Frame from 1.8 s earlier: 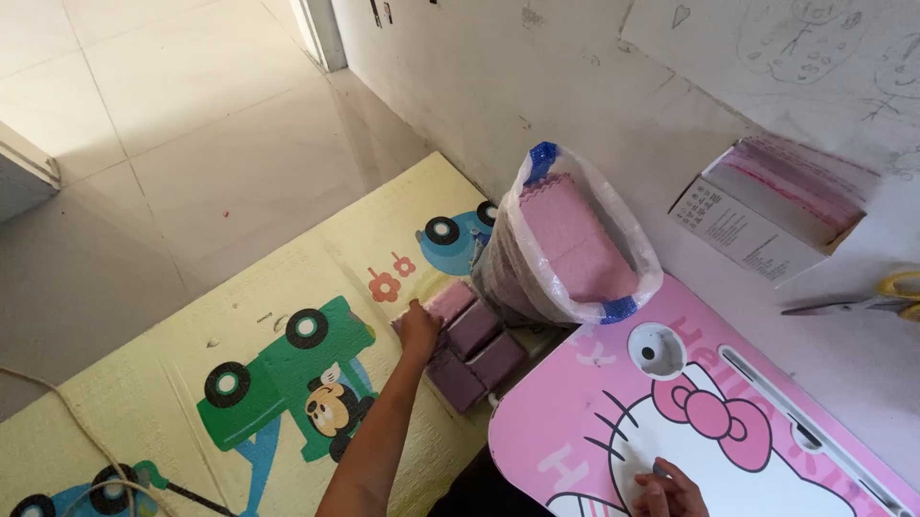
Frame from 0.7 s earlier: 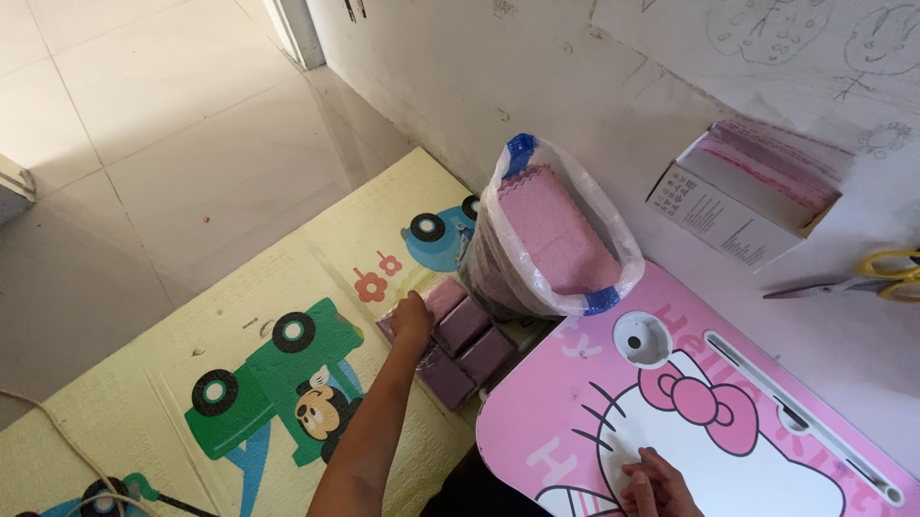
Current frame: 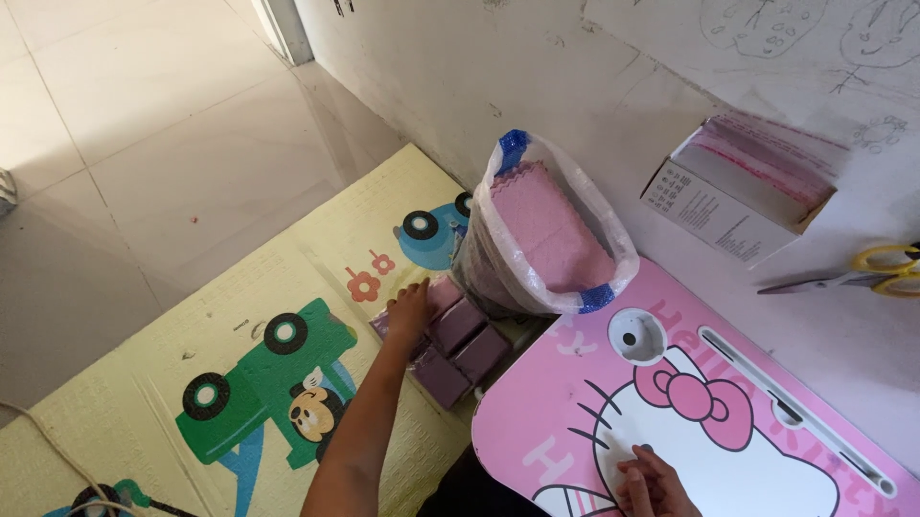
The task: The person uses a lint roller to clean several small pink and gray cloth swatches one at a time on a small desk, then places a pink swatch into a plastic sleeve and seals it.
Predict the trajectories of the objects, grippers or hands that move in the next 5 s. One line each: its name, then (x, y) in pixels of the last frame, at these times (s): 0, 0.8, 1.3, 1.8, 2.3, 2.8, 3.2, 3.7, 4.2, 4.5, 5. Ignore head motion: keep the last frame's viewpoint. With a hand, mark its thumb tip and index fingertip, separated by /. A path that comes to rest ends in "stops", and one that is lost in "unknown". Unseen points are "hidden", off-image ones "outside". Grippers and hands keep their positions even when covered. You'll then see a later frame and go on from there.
pink and gray scalloped cloth swatch: (548, 227) (548, 227) (548, 227) (548, 227) (548, 227) (538, 216) (541, 214) (573, 242) outside outside outside
left hand: (434, 305)/(426, 278) (397, 317)/(357, 314) (414, 351)/(388, 342) (415, 333)/(381, 316) (556, 267)/(561, 268) (540, 268)/(547, 269) (555, 251)/(559, 252) (585, 261)/(593, 251) (809, 510)/(827, 479) (697, 463)/(739, 429) (701, 449)/(720, 421)
right hand: (632, 465)/(632, 449) (631, 466)/(633, 448) (627, 464)/(628, 445) (629, 464)/(627, 442) (586, 296)/(582, 278) (588, 282)/(575, 268) (581, 252)/(588, 255) (640, 283)/(634, 263) outside (794, 512)/(812, 486) outside

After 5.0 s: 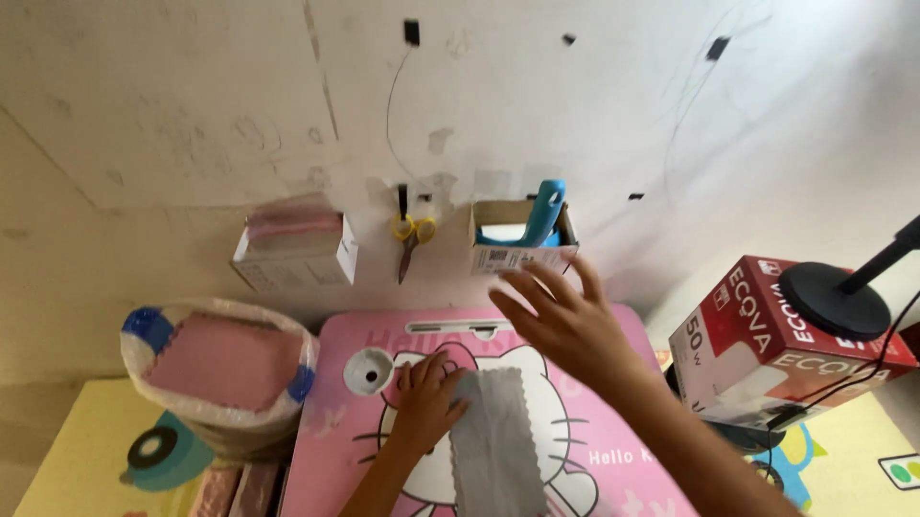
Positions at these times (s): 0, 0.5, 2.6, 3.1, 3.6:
pink and gray scalloped cloth swatch: (496, 442) (488, 422) (490, 437) stops
blue lint roller: (528, 237) (506, 228) (517, 474) (520, 442) (515, 468)
left hand: (469, 400)/(463, 371) (462, 385)/(460, 370) (452, 379)/(452, 373) stops
right hand: (524, 300)/(499, 294) (545, 206)/(550, 235) (524, 506)/(525, 470) (533, 496)/(526, 469) (528, 483)/(512, 465)

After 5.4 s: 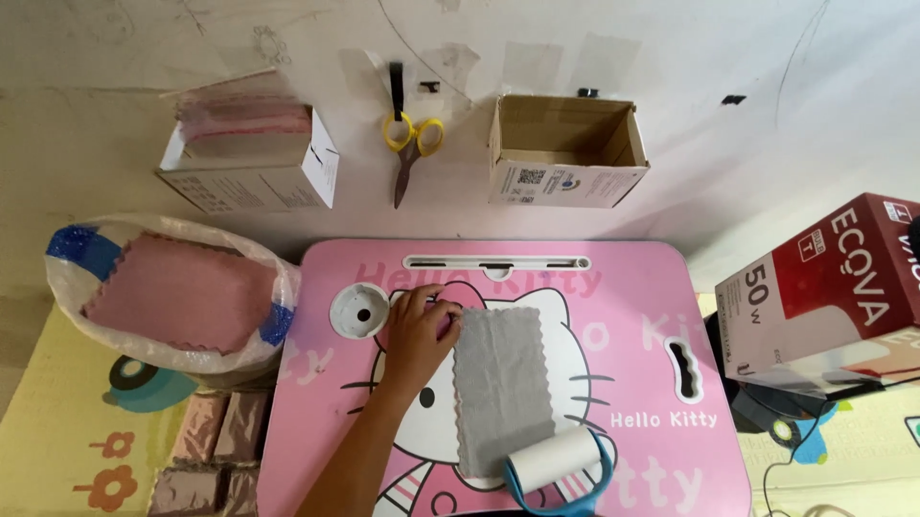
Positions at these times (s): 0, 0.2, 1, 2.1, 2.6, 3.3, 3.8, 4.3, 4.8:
blue lint roller: hidden (543, 454) (568, 488) (511, 417) (499, 364) (523, 385) (529, 401) (580, 461) (603, 111)

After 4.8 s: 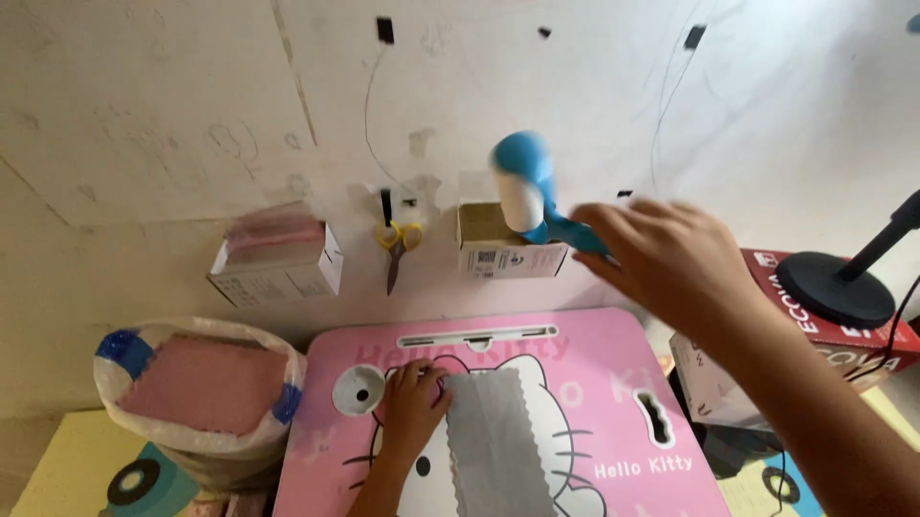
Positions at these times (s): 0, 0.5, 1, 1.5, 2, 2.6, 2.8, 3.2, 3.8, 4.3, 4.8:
pink and gray scalloped cloth swatch: (494, 448) (493, 442) (496, 449) (494, 446) (502, 449) (503, 466) (502, 471) (502, 472) (496, 455) stops
blue lint roller: (535, 205) (505, 234) (517, 235) (517, 235) (517, 235) (517, 235) (517, 235) (517, 235) (517, 235) (517, 235) (509, 179)
left hand: (448, 390)/(446, 373) (444, 386)/(441, 375) (441, 383)/(441, 377) (440, 385)/(441, 381) (447, 403)/(449, 396) (466, 510)/(467, 510) (464, 509)/(464, 514) outside/(466, 515) (447, 445)/(458, 416) (468, 441)/(462, 413) (466, 444)/(460, 417)
right hand: (581, 264)/(581, 226) (531, 216)/(534, 249) (504, 387)/(495, 373) (514, 380)/(509, 371) (531, 390)/(529, 387) (554, 492)/(553, 479) (556, 500)/(554, 487) (561, 505)/(551, 494) outside/(470, 505) (514, 275)/(483, 261) (545, 168)/(545, 189)

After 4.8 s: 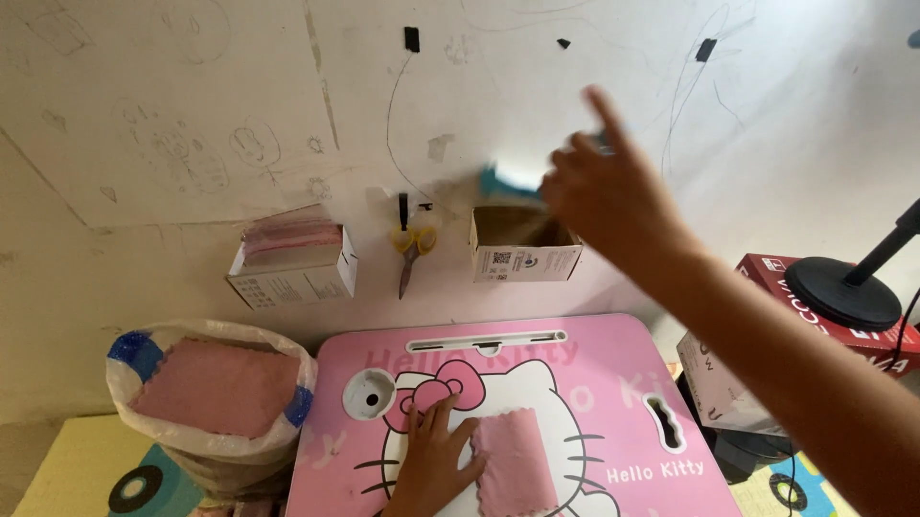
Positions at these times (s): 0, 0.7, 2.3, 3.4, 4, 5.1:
blue lint roller: (532, 187) (531, 465) outside hidden (559, 500) outside
left hand: (484, 454)/(478, 426) (463, 437)/(478, 421) (479, 450)/(479, 426) (481, 456)/(481, 424) stops
right hand: (573, 175)/(571, 196) (575, 505)/(554, 486) outside unknown

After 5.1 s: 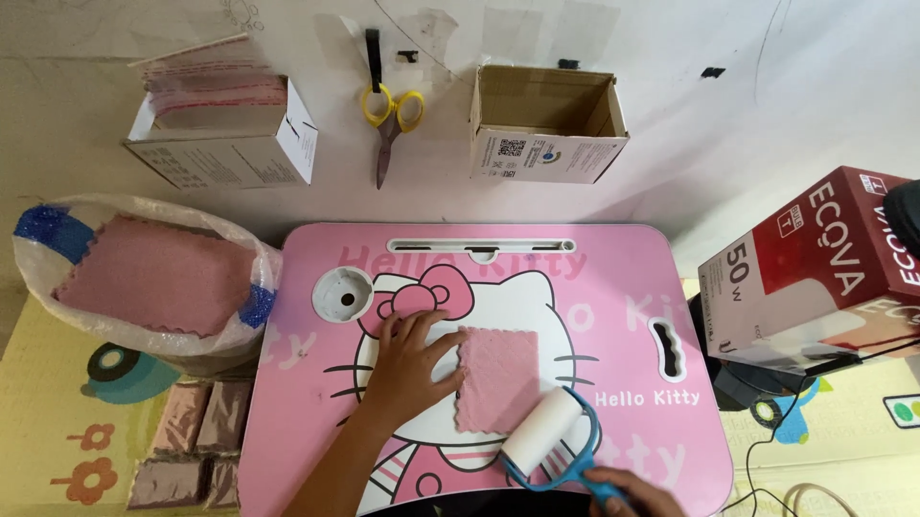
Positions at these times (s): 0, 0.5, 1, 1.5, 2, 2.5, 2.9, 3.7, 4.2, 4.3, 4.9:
blue lint roller: (558, 448) (492, 341) (533, 457) (528, 346) (547, 470) (630, 382) (627, 381) (587, 398) (467, 362) (461, 355) (507, 426)
left hand: (464, 368)/(465, 335) (433, 338)/(449, 308) (461, 367)/(465, 338) (464, 374)/(464, 340) (463, 359)/(469, 343) (517, 384)/(540, 382) (518, 365)/(522, 360) (427, 393)/(449, 376) (394, 378)/(397, 333) (395, 380)/(401, 336) (419, 399)/(443, 362)
right hand: (604, 496)/(585, 472) (522, 384)/(505, 357) (546, 513)/(538, 487) (536, 394)/(523, 370) (599, 495)/(586, 468) (636, 443)/(630, 421) (630, 439)/(624, 418) (620, 459)/(608, 438) (502, 398)/(483, 390) (495, 393)/(477, 385) (520, 483)/(508, 463)

